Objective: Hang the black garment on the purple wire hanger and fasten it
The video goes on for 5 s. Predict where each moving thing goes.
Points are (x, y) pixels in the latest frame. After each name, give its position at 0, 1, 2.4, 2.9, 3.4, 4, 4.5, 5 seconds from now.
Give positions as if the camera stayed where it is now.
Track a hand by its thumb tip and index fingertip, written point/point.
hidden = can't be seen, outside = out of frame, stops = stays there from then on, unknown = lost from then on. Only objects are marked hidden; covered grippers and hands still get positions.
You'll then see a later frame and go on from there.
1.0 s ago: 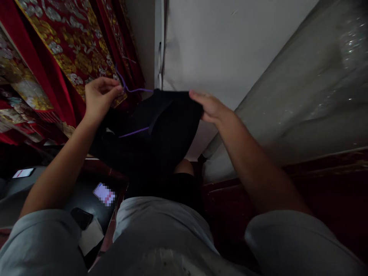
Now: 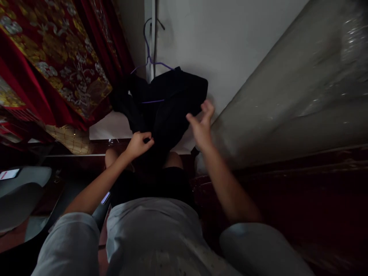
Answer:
black garment: (162, 115) (154, 101) (157, 112) (155, 110) (160, 114) (161, 113) (153, 116) (153, 123)
left hand: (153, 140)/(150, 145) (149, 130)/(142, 130) unknown
right hand: (186, 115)/(195, 104) (172, 153)/(169, 157) (156, 145)/(156, 153) (153, 141)/(155, 149) (163, 156)/(161, 162) (155, 146)/(152, 154) (160, 91)/(158, 98) (154, 88)/(153, 99)

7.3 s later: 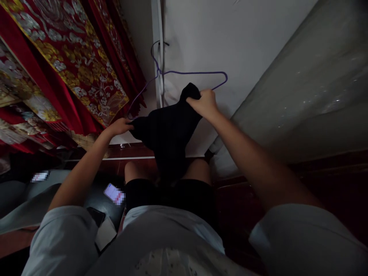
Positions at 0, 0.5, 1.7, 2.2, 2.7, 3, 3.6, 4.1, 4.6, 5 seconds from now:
black garment: (170, 132) (164, 131) (175, 122) (157, 128) (150, 156) (161, 126) (168, 126) (168, 118) stops
purple wire hanger: (160, 74) (160, 76) (159, 70) (125, 82) (159, 114) (177, 72) (167, 72) stops
left hand: (134, 129)/(132, 131) (136, 102)/(139, 94) (143, 86)/(141, 89) (126, 88)/(129, 87) (181, 105)/(185, 99) (120, 76)/(125, 80) (163, 134)/(160, 136) (164, 143)/(152, 137) (175, 148)/(156, 136) (169, 149)/(154, 140)
right hand: (188, 100)/(196, 102) (185, 104)/(191, 107) unknown

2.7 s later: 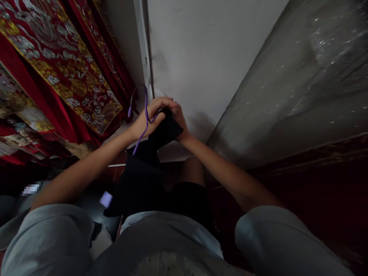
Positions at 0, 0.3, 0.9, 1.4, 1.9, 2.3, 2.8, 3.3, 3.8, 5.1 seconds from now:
black garment: (144, 161) (153, 132) (160, 132) (159, 124) (158, 123) (158, 123) (160, 122) (159, 124) (162, 127) (154, 127)
purple wire hanger: (148, 121) (163, 83) (154, 84) stops
left hand: (168, 113)/(172, 107) (112, 88)/(117, 91) (156, 139)/(153, 141) (157, 148)/(145, 142) (167, 152)/(148, 141) (161, 153)/(147, 145) (165, 157)/(160, 152) (167, 159)/(166, 153) (161, 117)/(162, 110) (112, 106)/(114, 110)
right hand: (163, 120)/(160, 105) (184, 110)/(194, 94) (178, 116)/(190, 90) (159, 152)/(161, 150) (167, 153)/(167, 152) (165, 152)/(165, 153) (164, 153)/(165, 156) (161, 115)/(163, 120) (164, 102)/(164, 105) (161, 122)/(162, 123)

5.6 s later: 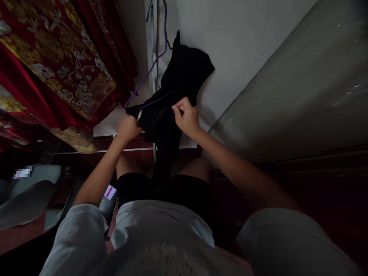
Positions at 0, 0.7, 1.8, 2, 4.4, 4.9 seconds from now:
black garment: (168, 111) (160, 144) (157, 131) (156, 122) (167, 118) (178, 103)
purple wire hanger: (167, 48) (167, 48) (175, 45) (171, 48) (162, 52) (180, 1)
left hand: (137, 129)/(139, 128) (155, 104)/(156, 99) (126, 109)/(123, 113) (130, 85)/(126, 82) (126, 78)/(125, 86) (158, 61)/(163, 34)
right hand: (173, 107)/(173, 108) (151, 127)/(149, 127) (179, 96)/(194, 101) (174, 104)/(182, 105) unknown

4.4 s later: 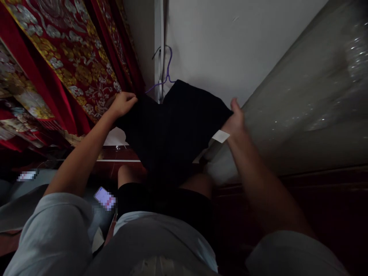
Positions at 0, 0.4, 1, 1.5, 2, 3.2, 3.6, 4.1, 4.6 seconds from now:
black garment: (170, 130) (180, 118) (140, 142) (145, 133) (166, 118) (171, 125) (169, 122) (164, 121) (165, 122)
purple wire hanger: (167, 80) (181, 52) (128, 112) (129, 88) (156, 66) (161, 79) stops
left hand: (137, 97)/(135, 102) (164, 87)/(168, 69) (137, 112)/(140, 114) (133, 83)/(130, 94) (158, 59)/(157, 66) (153, 98)/(152, 97) (165, 158)/(166, 152) (163, 156)/(162, 158) (163, 157)/(161, 159)

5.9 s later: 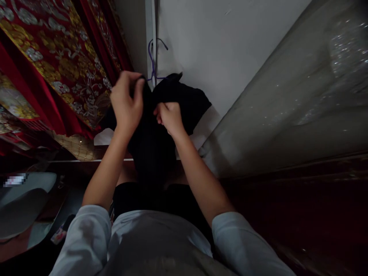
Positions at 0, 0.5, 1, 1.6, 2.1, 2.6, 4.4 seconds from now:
black garment: (156, 126) (155, 130) (157, 160) (164, 156) (154, 144) (168, 139) (171, 130)
left hand: (145, 78)/(140, 80) (120, 144)/(123, 150) (149, 142)/(150, 144) (148, 157)/(150, 164) (121, 139)/(111, 146) unknown
right hand: (157, 105)/(156, 115) (158, 150)/(155, 157) (165, 155)/(165, 157) (160, 131)/(166, 127) (165, 107)/(171, 112) (185, 102)/(198, 109) unknown

